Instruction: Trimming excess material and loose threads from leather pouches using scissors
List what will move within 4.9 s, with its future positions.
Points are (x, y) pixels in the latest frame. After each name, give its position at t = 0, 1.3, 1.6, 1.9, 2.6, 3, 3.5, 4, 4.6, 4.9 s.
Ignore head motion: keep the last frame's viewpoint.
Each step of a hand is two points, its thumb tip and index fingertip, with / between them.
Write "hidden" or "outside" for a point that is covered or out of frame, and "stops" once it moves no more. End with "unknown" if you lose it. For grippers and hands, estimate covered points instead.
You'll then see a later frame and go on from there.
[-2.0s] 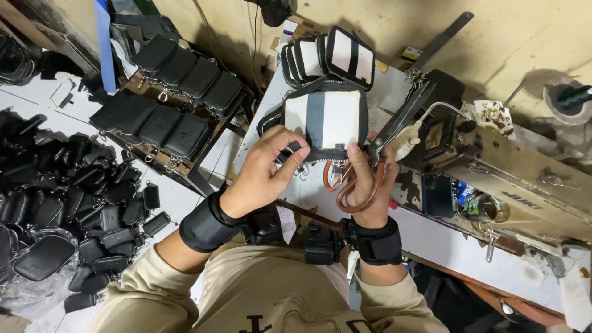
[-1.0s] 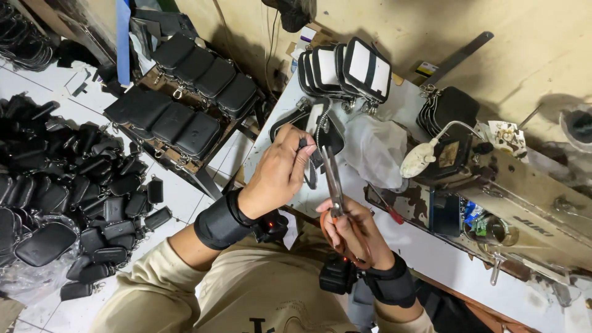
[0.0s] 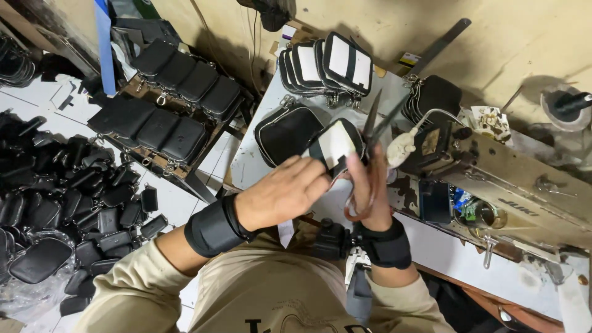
black zippered pouch with white lining and grey stripe: (335, 148) (296, 116) (297, 116) (295, 111) (296, 115) (288, 111) (288, 110) (290, 109) (295, 119) (315, 162)
large scissors with orange-brown handles: (368, 151) (368, 162) (351, 166) (328, 162) (327, 170) (335, 178) (326, 203) (328, 203) (361, 181) (382, 155)
left hand: (321, 187)/(321, 185) (281, 129)/(266, 100) (280, 133)/(272, 105) (305, 154)/(281, 115) (311, 160)/(295, 129) (287, 138)/(275, 116) (279, 138)/(264, 115) (283, 141)/(266, 123) (288, 156)/(274, 135) (299, 190)/(297, 166)
right hand: (350, 157)/(354, 128) (335, 158)/(352, 149) (309, 163)/(325, 152) (304, 165)/(313, 155) (303, 172)/(309, 160) (312, 185)/(314, 166) (342, 214)/(305, 215) (347, 210)/(308, 213) (366, 193)/(336, 181) (352, 158)/(364, 141)

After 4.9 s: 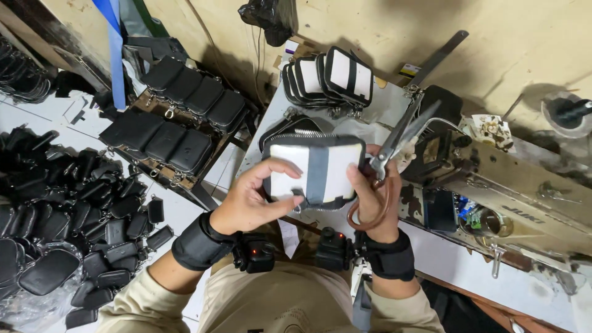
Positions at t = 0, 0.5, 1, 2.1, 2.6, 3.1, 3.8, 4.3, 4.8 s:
black zippered pouch with white lining and grey stripe: (315, 172) (317, 180) (317, 183) (320, 182) (302, 167) (307, 179) stops
large scissors with orange-brown handles: (381, 165) (381, 169) (381, 173) (384, 171) (384, 183) (354, 184) stops
left hand: (299, 200)/(297, 177) (302, 161)/(305, 149) (306, 159)/(308, 154) (296, 156)/(291, 137) (299, 167)/(293, 151) (303, 178)/(305, 162) (305, 183)/(310, 165) (309, 186)/(313, 167) (304, 184)/(309, 164)
right hand: (351, 168)/(363, 152) (352, 171)/(368, 155) (350, 174)/(366, 159) (357, 170)/(369, 155) (349, 161)/(370, 163) (322, 166)/(337, 171) (328, 169)/(334, 171) stops

